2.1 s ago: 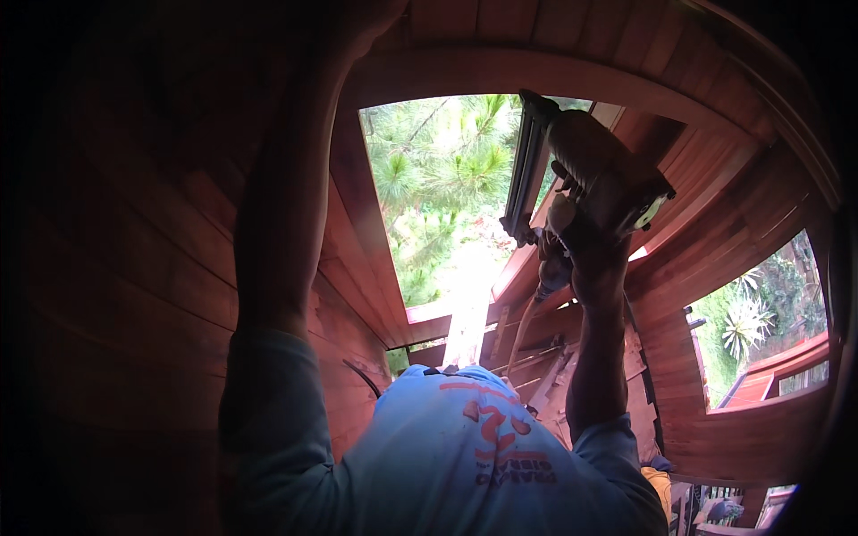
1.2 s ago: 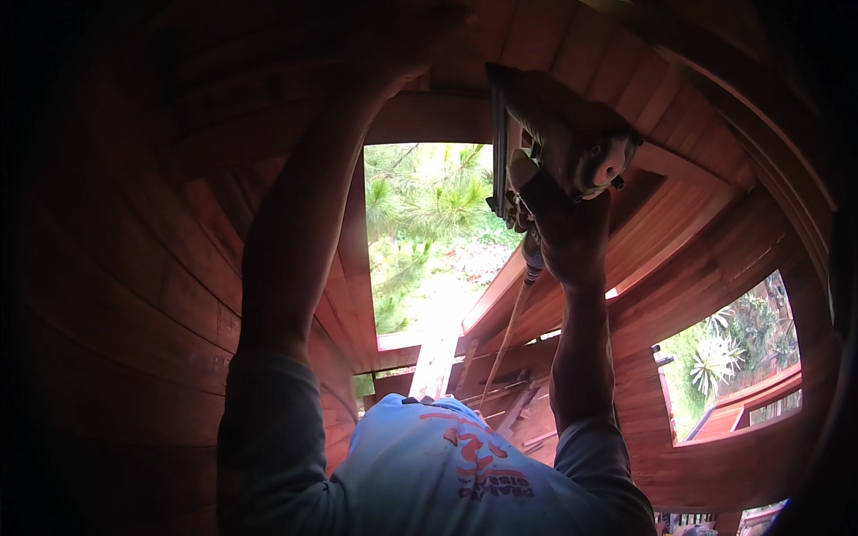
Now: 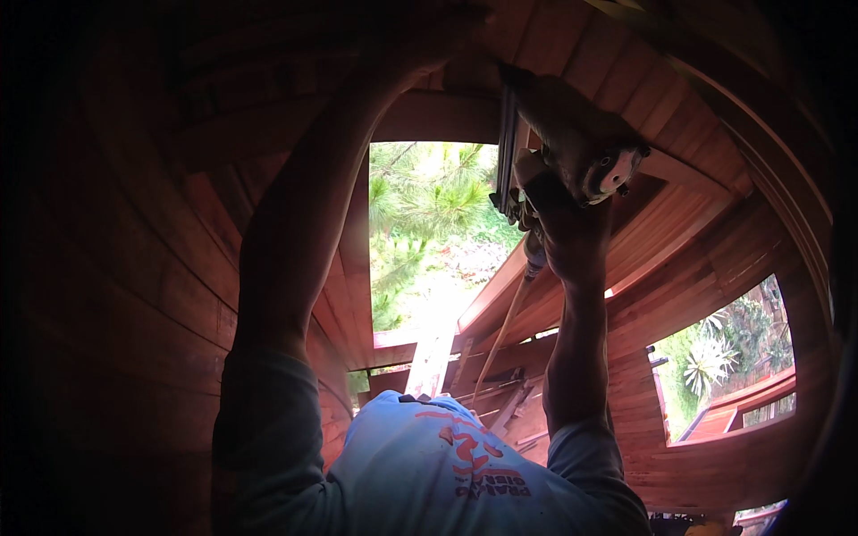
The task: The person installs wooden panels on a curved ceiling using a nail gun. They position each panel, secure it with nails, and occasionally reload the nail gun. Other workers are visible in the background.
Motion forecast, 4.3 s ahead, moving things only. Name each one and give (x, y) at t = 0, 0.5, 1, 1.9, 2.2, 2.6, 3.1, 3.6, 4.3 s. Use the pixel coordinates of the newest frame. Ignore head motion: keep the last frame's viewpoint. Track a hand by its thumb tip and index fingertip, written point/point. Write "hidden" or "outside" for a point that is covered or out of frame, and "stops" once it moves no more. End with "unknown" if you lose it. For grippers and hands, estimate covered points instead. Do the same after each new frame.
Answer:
pneumatic nail gun: (560, 137) (530, 132) (537, 133) (606, 67) (608, 65) (606, 64) (597, 157) (616, 361) (566, 522)
short wooden panel: (473, 56) (461, 46) (469, 45) (488, 43) (487, 41) (486, 39) (489, 44) (500, 189) (497, 324)
left hand: (486, 12)/(473, 10) (488, 6)/(473, 6) (488, 12)/(476, 9) (492, 29)/(479, 25) (490, 30)/(475, 31) (491, 27)/(480, 18) (481, 34)/(473, 30) (359, 14)/(361, 5) (504, 304)/(500, 309)
right hand: (523, 172)/(536, 150) (497, 173)/(510, 142) (501, 170)/(514, 141) (583, 92)/(569, 83) (589, 88)/(574, 104) (584, 94)/(579, 105) (573, 186)/(583, 159) (609, 370)/(598, 371) (570, 528)/(572, 517)

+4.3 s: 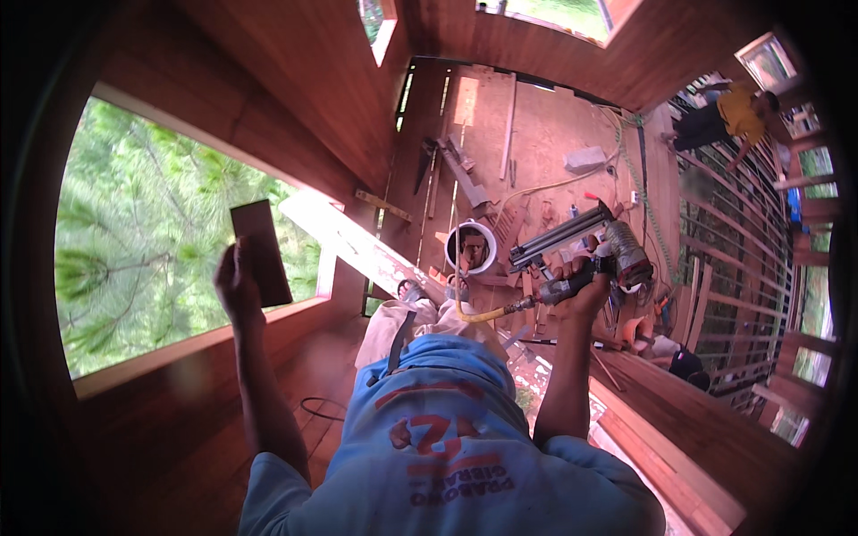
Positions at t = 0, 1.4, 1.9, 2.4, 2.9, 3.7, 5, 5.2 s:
pneumatic nail gun: (590, 252) (496, 203) (484, 205) (488, 205) (492, 211) (488, 203) (482, 213) (482, 211)
left hand: (237, 243)/(248, 242) (363, 254)/(359, 254) (369, 251)/(366, 249) (445, 206)/(454, 194) (457, 208)/(462, 196) (449, 199)/(455, 192) (451, 213)/(454, 203) (449, 211)/(450, 201)
right hand: (601, 256)/(591, 238) (496, 210)/(496, 201) (485, 208)/(484, 200) (488, 209)/(487, 201) (496, 217)/(492, 210) (488, 209)/(485, 206) (488, 221)/(485, 213) (488, 221)/(484, 211)

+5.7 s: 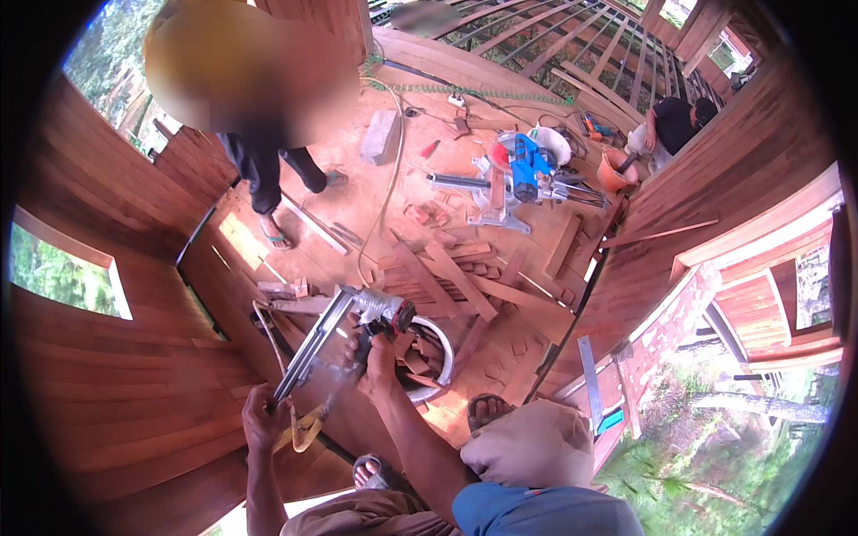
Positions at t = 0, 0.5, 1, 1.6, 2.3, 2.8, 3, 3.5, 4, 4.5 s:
pneumatic nail gun: (351, 326) (349, 322) (345, 323) (355, 324) (357, 328) (354, 331) (355, 329) (362, 330) (357, 344) (359, 340)
left hand: (289, 402)/(273, 394) (260, 399)/(251, 397) (272, 345)/(275, 319) (347, 287)/(346, 279) (532, 472)/(374, 194) (369, 525)/(222, 335) (259, 472)/(149, 297) unknown
right hand: (367, 330)/(351, 316) (364, 328)/(355, 324) (349, 325)/(346, 331) (367, 325)/(359, 332) (370, 330)/(356, 319) (369, 333)/(355, 323) (375, 332)/(358, 323) (383, 329)/(369, 328) (375, 331)/(356, 331) (377, 333)/(362, 328)

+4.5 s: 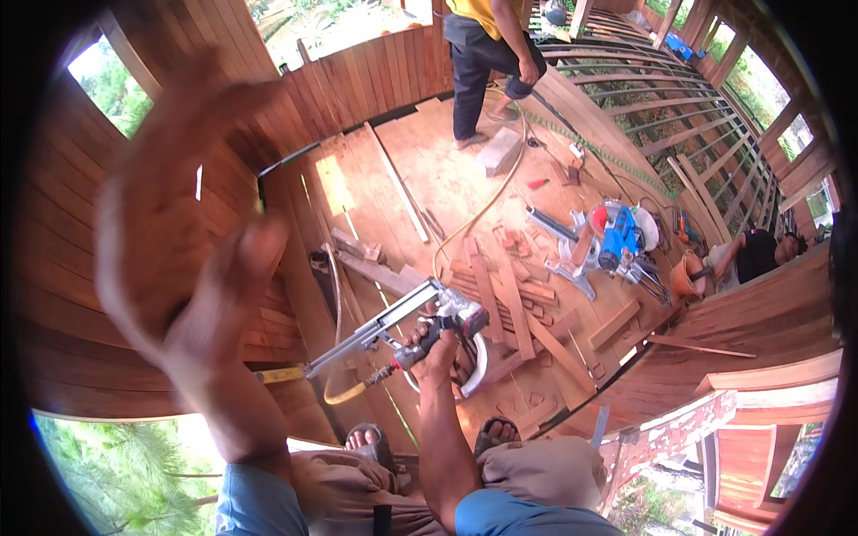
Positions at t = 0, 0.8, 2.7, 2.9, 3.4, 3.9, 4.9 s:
pneumatic nail gun: (422, 315) (424, 315) (422, 313) (417, 308) (420, 307) (404, 307) (394, 307)
left hand: (269, 201)/(267, 111) (315, 256)/(316, 255) (322, 294)/(318, 293) (321, 297)/(316, 294) (322, 298)/(319, 300) (348, 303)/(342, 298) (321, 309)/(318, 303)
right hand: (442, 316)/(430, 306) (439, 317)/(429, 313) (443, 318)/(428, 304) (445, 315)/(427, 301) (440, 312)/(420, 305) (436, 301)/(425, 293) (414, 309)/(403, 304)

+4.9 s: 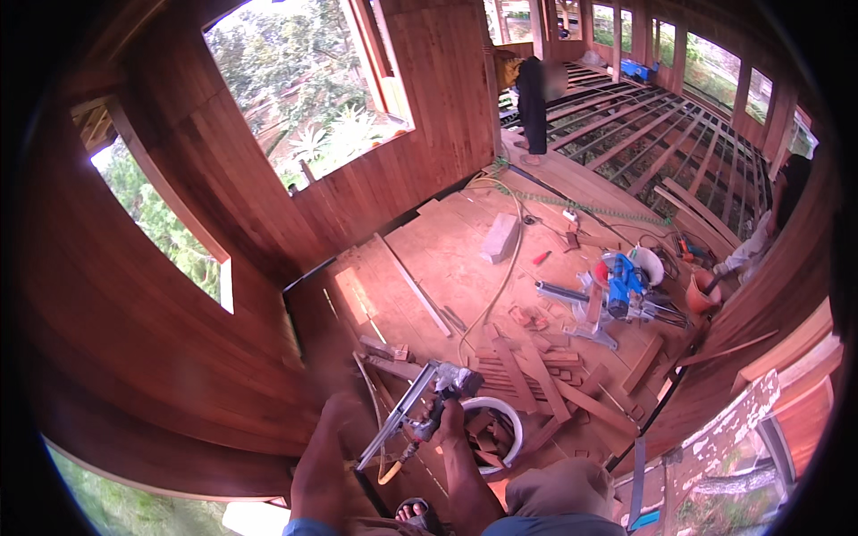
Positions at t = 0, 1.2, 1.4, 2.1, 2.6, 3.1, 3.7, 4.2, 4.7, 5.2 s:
left hand: (363, 405)/(360, 401) (364, 401)/(359, 399) (366, 400)/(361, 396) (370, 397)/(364, 396) (375, 401)/(371, 396) (379, 397)/(373, 393) (372, 400)/(367, 396) (375, 388)/(372, 382) (397, 362)/(394, 358) (474, 321)/(470, 309)

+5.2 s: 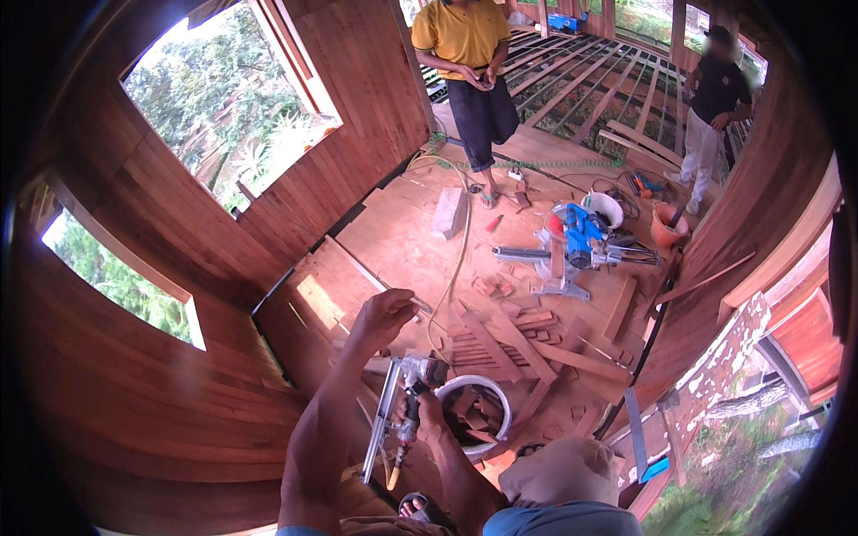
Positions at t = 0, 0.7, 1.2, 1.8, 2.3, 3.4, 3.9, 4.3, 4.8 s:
strip of nails: hidden (487, 90) (487, 90) (487, 90) (412, 231) (408, 237) (394, 236) (399, 240) (390, 232)
left hand: (415, 308)/(409, 296) (467, 266)/(460, 251) (463, 236)/(453, 236) (448, 226)/(435, 232) (425, 239)/(421, 247) (404, 243)/(407, 253) (395, 247)/(401, 254) (397, 245)/(397, 251) (391, 243)/(389, 247)
right hand: (412, 386)/(399, 383) (425, 385)/(412, 379) (422, 387)/(407, 384) (417, 393)/(401, 390) (418, 397)/(403, 391) (413, 394)/(401, 395) (412, 395)/(397, 393) (411, 393)/(404, 402) (411, 392)/(406, 403)

